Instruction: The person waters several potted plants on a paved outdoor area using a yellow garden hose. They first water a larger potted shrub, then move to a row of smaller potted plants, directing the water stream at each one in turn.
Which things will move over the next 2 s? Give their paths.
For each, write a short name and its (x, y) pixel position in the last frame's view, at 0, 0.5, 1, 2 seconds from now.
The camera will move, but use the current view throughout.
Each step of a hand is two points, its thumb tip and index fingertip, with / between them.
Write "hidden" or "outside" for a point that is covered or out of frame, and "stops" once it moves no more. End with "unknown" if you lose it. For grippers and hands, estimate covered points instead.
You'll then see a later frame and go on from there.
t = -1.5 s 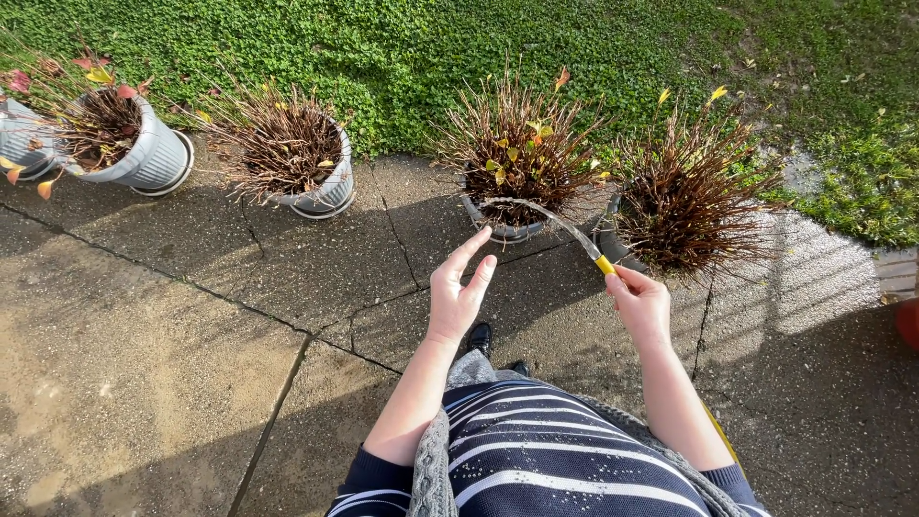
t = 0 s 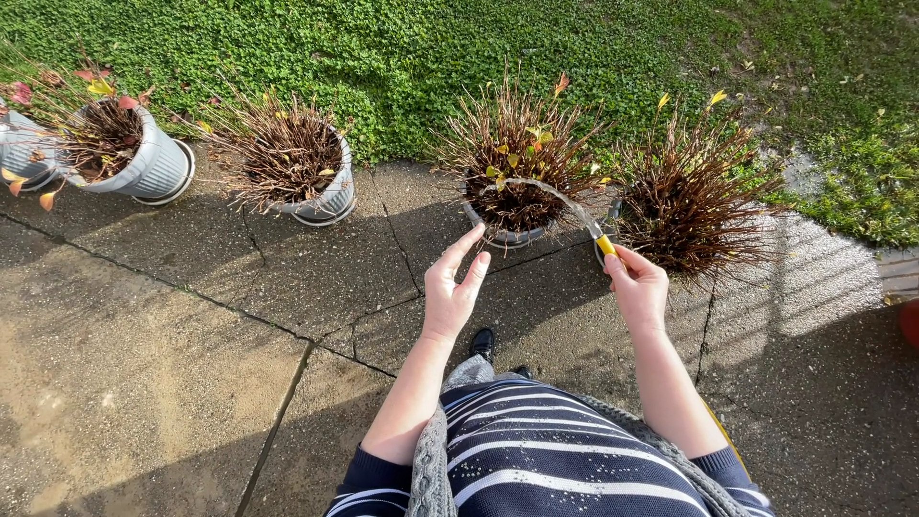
yellow garden hose: (606, 246) (598, 238) (597, 226) (593, 236)
right hand: (607, 257)/(611, 245) (599, 249)/(603, 238) (597, 237)/(602, 226) (596, 247)/(600, 235)

